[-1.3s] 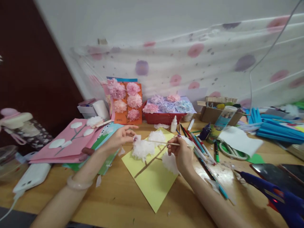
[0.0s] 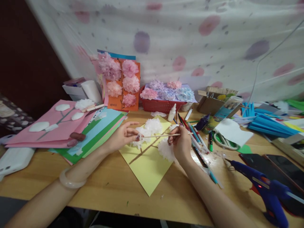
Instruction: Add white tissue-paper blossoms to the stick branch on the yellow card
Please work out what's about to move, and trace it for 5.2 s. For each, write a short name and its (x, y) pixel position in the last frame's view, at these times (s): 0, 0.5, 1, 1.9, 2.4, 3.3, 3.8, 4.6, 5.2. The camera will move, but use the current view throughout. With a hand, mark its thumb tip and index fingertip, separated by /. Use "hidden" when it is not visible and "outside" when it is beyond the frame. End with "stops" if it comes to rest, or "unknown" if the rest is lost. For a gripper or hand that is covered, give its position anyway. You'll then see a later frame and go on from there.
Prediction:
thin wooden stick: (168, 136) (166, 135) (167, 137) (162, 142) (161, 141) (165, 136) (164, 137) (165, 137) (166, 133)
small white tissue petal: (141, 133) (141, 132) (136, 133) (139, 141) hidden hidden hidden hidden hidden
small white tissue petal: hidden hidden hidden hidden hidden hidden hidden (105, 117) (130, 124)
left hand: (140, 138)/(139, 125) (140, 135)/(140, 125) (138, 133)/(134, 121) (137, 143)/(139, 129) (136, 144)/(136, 123) (123, 129)/(125, 123) (102, 115)/(103, 113) (102, 117)/(105, 118) (128, 125)/(130, 123)
right hand: (178, 126)/(173, 135) (176, 126)/(171, 134) (177, 124)/(169, 136) (170, 126)/(162, 141) (165, 128)/(159, 142) (177, 124)/(168, 135) (175, 124)/(167, 136) (174, 125)/(167, 136) (177, 125)/(171, 132)

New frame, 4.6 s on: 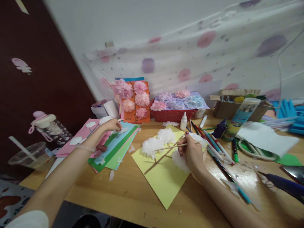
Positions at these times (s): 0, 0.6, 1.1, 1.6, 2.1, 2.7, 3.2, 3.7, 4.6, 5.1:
small white tissue petal: (122, 130) (143, 135) (150, 144) (152, 148) (152, 147) (153, 148) (151, 149) (156, 152) hidden hidden
left hand: (120, 131)/(122, 131) (141, 136)/(143, 134) (149, 147)/(150, 144) (152, 148)/(154, 148) (152, 151)/(154, 147) (154, 150)/(154, 144) (149, 150)/(147, 146) (155, 153)/(155, 151) (145, 150)/(147, 141) (131, 143)/(134, 134)
right hand: (185, 134)/(180, 145) (188, 134)/(183, 141) (188, 135)/(182, 144) (186, 135)/(181, 145) (190, 134)/(185, 143) (185, 135)/(181, 145) (188, 133)/(182, 145) (183, 132)/(177, 146) (178, 136)/(173, 151) (183, 133)/(177, 148)

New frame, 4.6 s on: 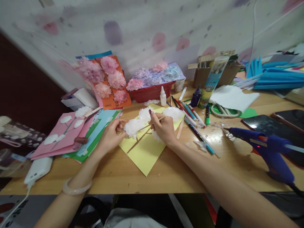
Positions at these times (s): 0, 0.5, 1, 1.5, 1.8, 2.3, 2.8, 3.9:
thin wooden stick: (151, 125) (153, 123) (150, 126) (153, 123) (152, 120) (151, 122) (152, 124) (157, 120)
small white tissue petal: hidden hidden hidden (109, 119) (114, 119) (128, 128) (129, 130) (130, 130)
left hand: (125, 132)/(126, 123) (109, 128)/(111, 118) (99, 121)/(100, 118) (109, 121)/(111, 116) (111, 120)/(112, 114) (125, 129)/(130, 123) (129, 133)/(131, 126) (130, 132)/(131, 122)
right hand: (151, 111)/(150, 126) (155, 106)/(153, 123) (152, 109)/(151, 126) (158, 107)/(155, 123) (158, 106)/(154, 120) (157, 108)/(153, 121) (159, 109)/(155, 122) (167, 106)/(161, 118)

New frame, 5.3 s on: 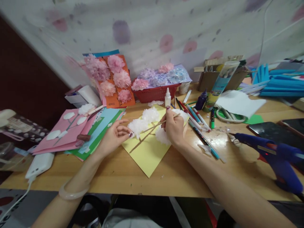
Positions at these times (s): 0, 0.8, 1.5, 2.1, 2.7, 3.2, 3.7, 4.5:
thin wooden stick: (161, 123) (156, 126) (156, 125) (159, 124) (161, 125) (159, 129) (158, 126) (151, 133)
small white tissue petal: hidden hidden hidden hidden (97, 114) (135, 141) (141, 136) hidden
left hand: (132, 134)/(129, 122) (136, 132)/(137, 120) (132, 128)/(135, 120) unknown
right hand: (167, 108)/(162, 122) (161, 111)/(157, 126) (159, 112)/(156, 127) (165, 109)/(160, 124) (167, 109)/(162, 123) (170, 109)/(165, 124) (163, 110)/(159, 127) (150, 125)/(152, 137)

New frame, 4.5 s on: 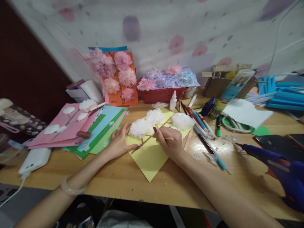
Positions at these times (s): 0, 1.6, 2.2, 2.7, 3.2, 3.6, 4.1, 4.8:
thin wooden stick: (157, 137) (169, 131) (170, 128) (169, 120) (141, 140) (145, 149) (151, 168) (146, 148)
yellow card with branch and white blossoms: (152, 141) (152, 141) (152, 141) (152, 141) (152, 141) (154, 137) (153, 147) (160, 151)
layered white tissue piece: hidden hidden hidden (55, 112) (111, 136) (114, 150) (114, 152) (118, 146)
right hand: (156, 129)/(157, 141) (178, 115)/(169, 130) (179, 114)/(171, 128) (179, 115)/(171, 121) (134, 159)/(135, 154) (140, 170)/(138, 156) (151, 187)/(143, 179) (133, 154)/(131, 152)

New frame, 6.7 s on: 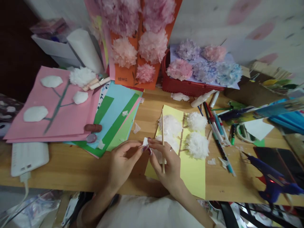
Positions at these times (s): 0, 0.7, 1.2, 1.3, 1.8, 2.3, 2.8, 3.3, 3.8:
thin wooden stick: (163, 142) (159, 144) (167, 146) (168, 147) (169, 147) (173, 146) stops
layered white tissue piece: (145, 143) (145, 148) (155, 147) (156, 147) (158, 145) (159, 144) (160, 145) (162, 143) (160, 148)
left hand: (142, 147)/(143, 146) (144, 150)/(143, 155) (150, 151)/(153, 152) (150, 150)/(153, 151) (152, 150)/(157, 150) (150, 145)/(152, 145) (150, 143)/(150, 144) (134, 137)/(131, 135) (154, 148)/(161, 144)
right hand: (152, 152)/(149, 149) (149, 157)/(145, 153) (160, 152)/(154, 152) (161, 152)/(154, 151) (163, 151)/(156, 147) (167, 148)/(159, 145) (169, 148)/(163, 148) (169, 149)/(164, 151) (165, 150)/(160, 148)

